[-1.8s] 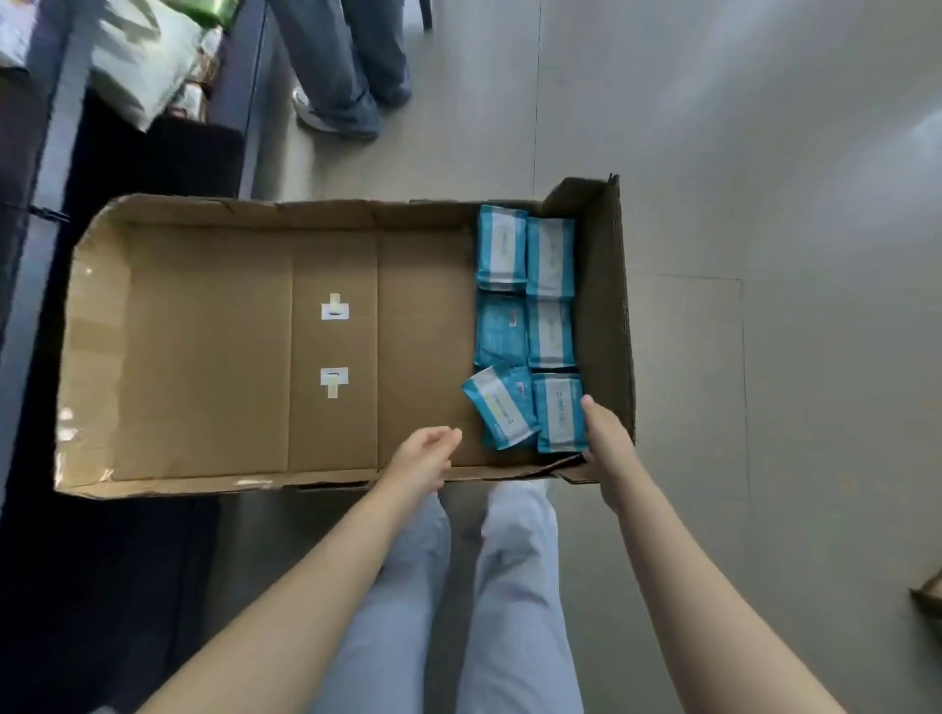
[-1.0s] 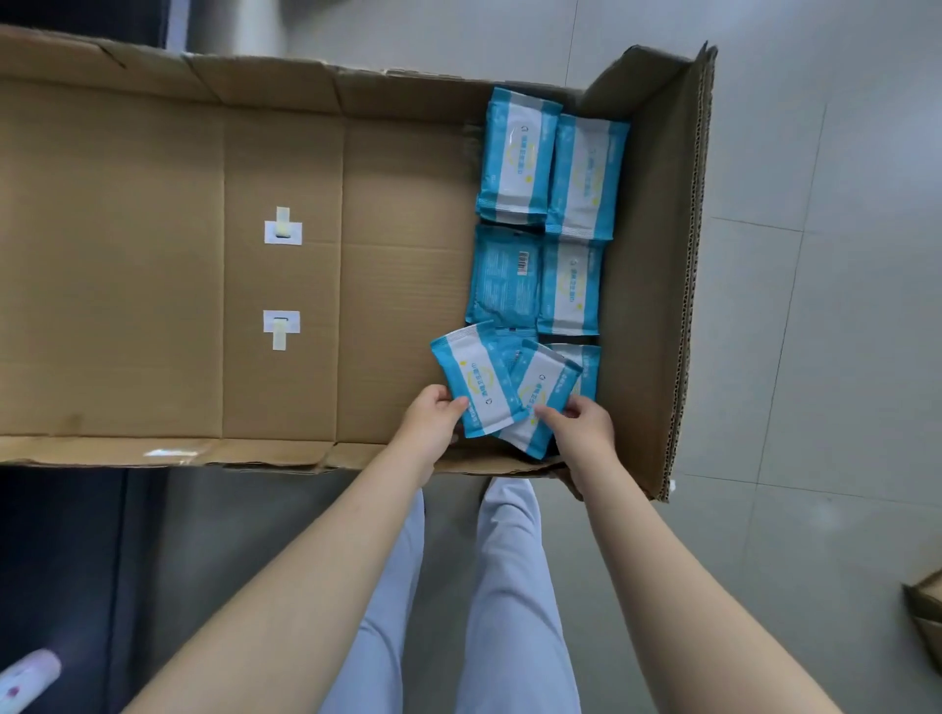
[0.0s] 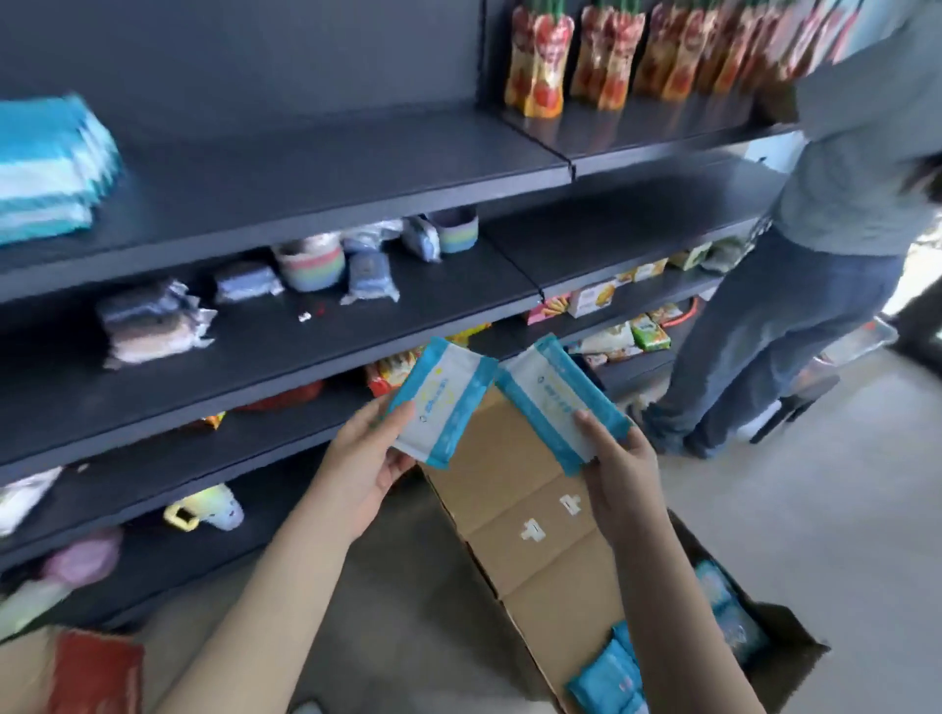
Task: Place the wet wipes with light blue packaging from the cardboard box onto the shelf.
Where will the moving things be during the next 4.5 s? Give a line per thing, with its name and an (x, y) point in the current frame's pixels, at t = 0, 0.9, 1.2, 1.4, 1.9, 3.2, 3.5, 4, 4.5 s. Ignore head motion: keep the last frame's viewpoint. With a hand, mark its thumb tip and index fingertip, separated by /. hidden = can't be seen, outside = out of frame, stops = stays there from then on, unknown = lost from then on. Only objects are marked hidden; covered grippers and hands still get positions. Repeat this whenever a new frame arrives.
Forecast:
light blue wet wipes pack: (442, 400) outside outside outside outside hidden hidden hidden hidden
light blue wet wipes pack: (562, 400) (127, 181) (102, 167) (89, 172) (85, 186) outside outside (1, 188) (12, 190)
left hand: (412, 408)/(421, 393) outside outside outside outside outside outside outside outside
right hand: (578, 413)/(578, 406) (147, 176)/(157, 169) (108, 158)/(127, 158) (101, 163)/(114, 162) (96, 175)/(110, 175) (19, 169)/(43, 159) (36, 177)/(68, 168) (51, 179)/(72, 179) (89, 84)/(102, 82)

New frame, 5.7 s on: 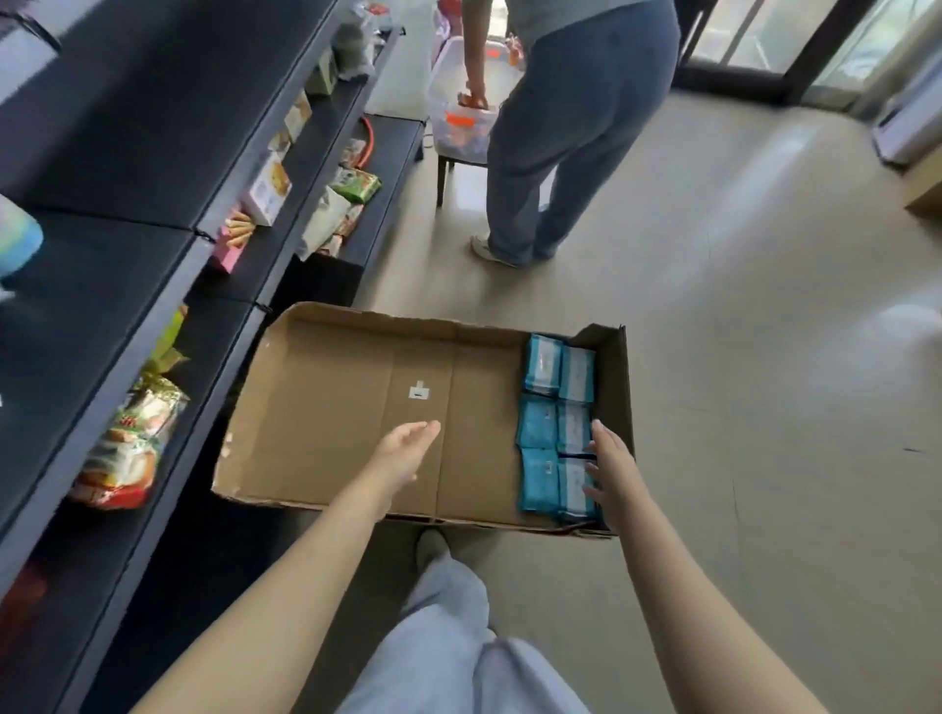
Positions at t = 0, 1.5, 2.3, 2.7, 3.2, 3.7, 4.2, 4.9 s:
light blue wet wipes pack: (543, 364) (532, 346) (462, 456) outside hidden hidden hidden hidden
light blue wet wipes pack: (577, 374) (578, 373) (550, 346) (287, 504) outside hidden outside hidden
left hand: (437, 422)/(431, 425) (518, 374)/(513, 373) (410, 456)/(384, 425) outside unknown
right hand: (591, 421)/(591, 426) (586, 375)/(585, 376) (584, 336)/(562, 339) (314, 537)/(295, 491) outside unknown

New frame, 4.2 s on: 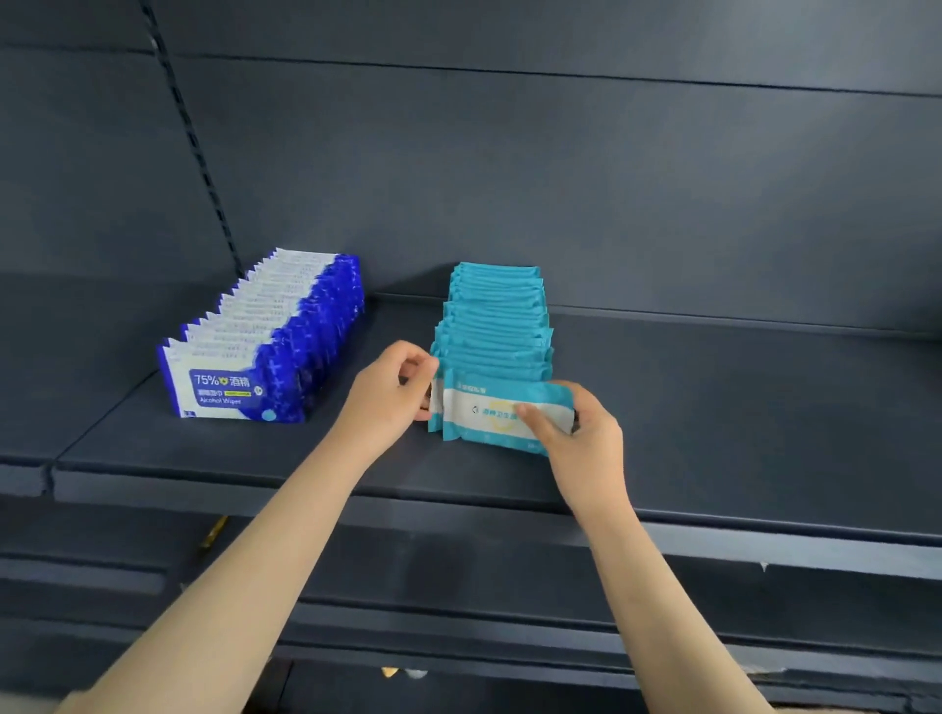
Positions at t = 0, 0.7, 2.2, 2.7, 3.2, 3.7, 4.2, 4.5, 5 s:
light blue wet wipes pack: (508, 415) (488, 405) hidden hidden hidden hidden hidden hidden hidden
left hand: (431, 359)/(433, 362) (447, 404)/(454, 349) outside outside outside outside outside outside unknown
right hand: (523, 402)/(542, 380) (506, 419)/(544, 384) unknown

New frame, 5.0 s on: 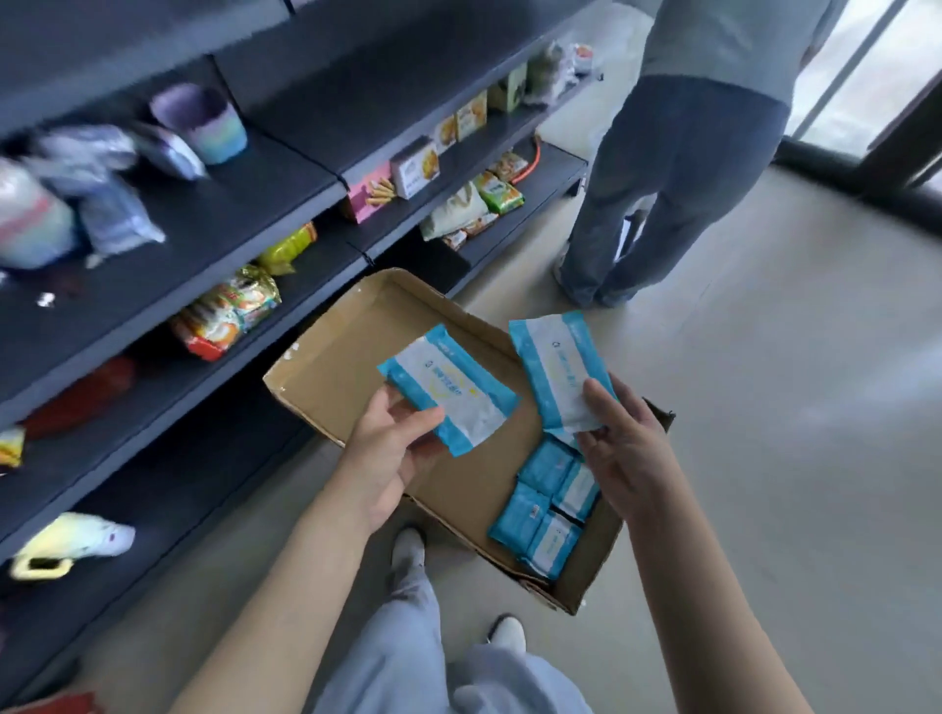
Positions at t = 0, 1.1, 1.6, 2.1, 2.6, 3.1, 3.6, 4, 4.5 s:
light blue wet wipes pack: (447, 389) outside outside outside outside outside stops
light blue wet wipes pack: (564, 371) outside outside hidden hidden hidden hidden hidden hidden
left hand: (440, 413)/(432, 377) outside outside outside outside outside outside (340, 411)/(356, 395) (496, 398)/(493, 405)
right hand: (588, 384)/(578, 366) outside outside outside outside outside (69, 241)/(161, 229) (542, 522)/(548, 505) (627, 467)/(612, 473)

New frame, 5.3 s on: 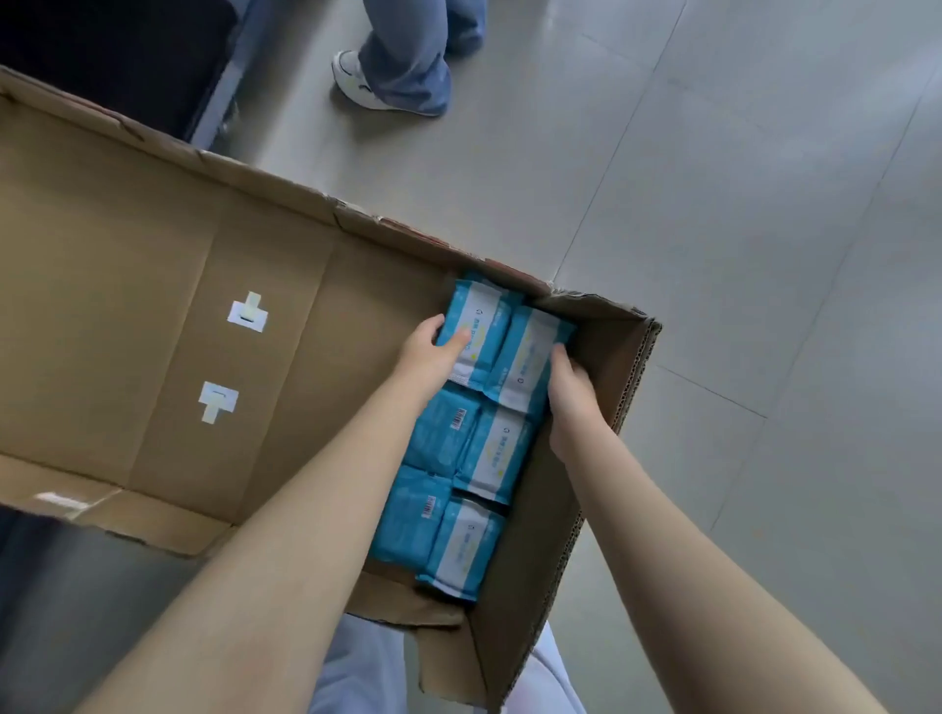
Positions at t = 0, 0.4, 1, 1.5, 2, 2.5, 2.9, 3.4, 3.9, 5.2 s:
light blue wet wipes pack: (477, 330) (447, 361) outside hidden hidden hidden hidden hidden hidden hidden
light blue wet wipes pack: (528, 359) (505, 369) outside hidden hidden hidden hidden hidden hidden hidden
left hand: (465, 327)/(442, 313) (430, 366)/(417, 355) outside unknown
right hand: (556, 342)/(559, 356) (509, 356)/(525, 355) outside unknown

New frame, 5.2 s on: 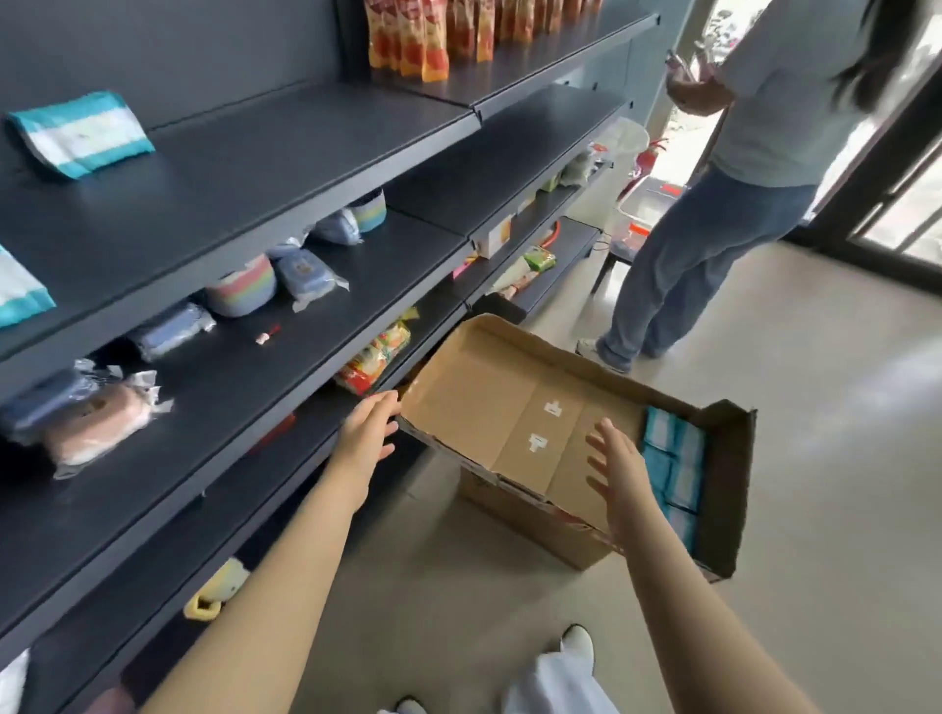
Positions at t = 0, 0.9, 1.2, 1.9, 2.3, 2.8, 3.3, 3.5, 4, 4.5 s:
light blue wet wipes pack: (661, 430) (661, 430) (661, 430) (661, 430) (657, 426) (644, 430) (671, 343) (690, 328) (505, 336) (154, 303)
light blue wet wipes pack: (689, 443) (689, 443) (689, 443) (689, 443) (683, 442) (701, 437) (764, 371) (781, 330) (588, 285) (322, 224)
left hand: (393, 393)/(400, 394) (627, 419)/(624, 429) (630, 403)/(621, 411) (655, 417)/(646, 424) (651, 423)/(645, 425) (639, 427)/(638, 430) (664, 348)/(662, 346) (682, 328)/(671, 329) (504, 344)/(486, 333) (124, 327)/(111, 312)
right hand: (602, 419)/(595, 425) (779, 464)/(761, 478) (753, 437)/(742, 452) (702, 423)/(699, 443) (690, 433)/(691, 447) (709, 438)/(704, 439) (778, 369)/(758, 370) (792, 336)/(785, 328) (621, 275)/(599, 278) (355, 219)/(345, 212)

